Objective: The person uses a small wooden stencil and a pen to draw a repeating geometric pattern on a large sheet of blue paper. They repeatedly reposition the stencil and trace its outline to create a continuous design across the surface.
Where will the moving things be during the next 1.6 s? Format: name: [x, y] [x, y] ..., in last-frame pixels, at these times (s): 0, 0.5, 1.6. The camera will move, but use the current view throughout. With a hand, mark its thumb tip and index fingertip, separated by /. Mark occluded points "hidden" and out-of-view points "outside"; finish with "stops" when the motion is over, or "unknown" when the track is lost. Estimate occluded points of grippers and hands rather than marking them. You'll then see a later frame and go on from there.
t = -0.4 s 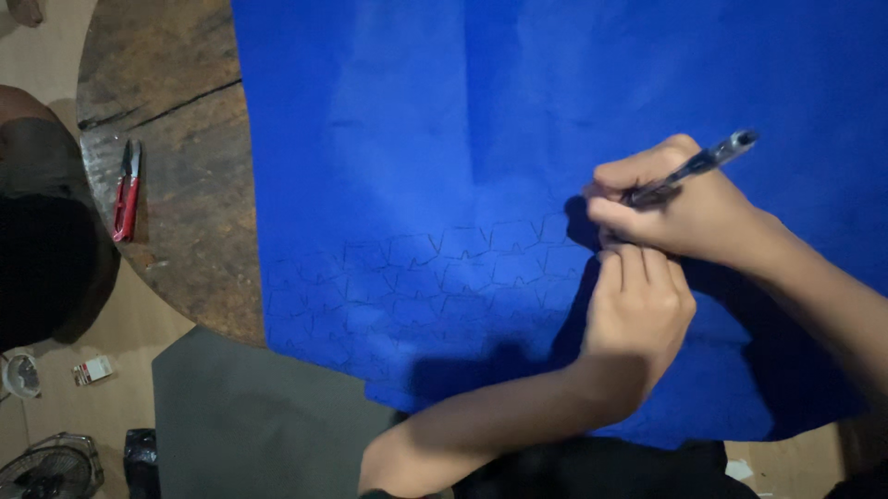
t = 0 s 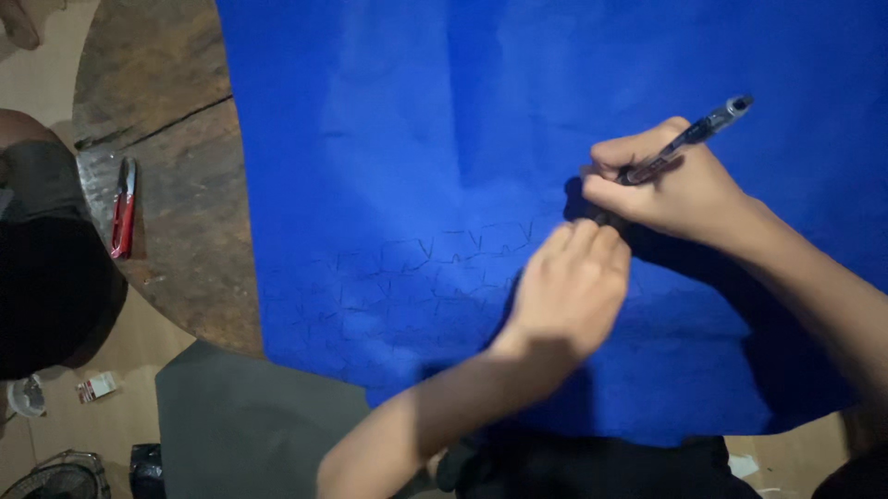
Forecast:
black ballpoint pen: [680, 143] [687, 134] [698, 162]
left hand: [610, 263]/[614, 265] [554, 243]/[587, 242] [609, 269]/[608, 242]
right hand: [585, 182]/[639, 191] [601, 170]/[645, 180] [596, 182]/[644, 206]

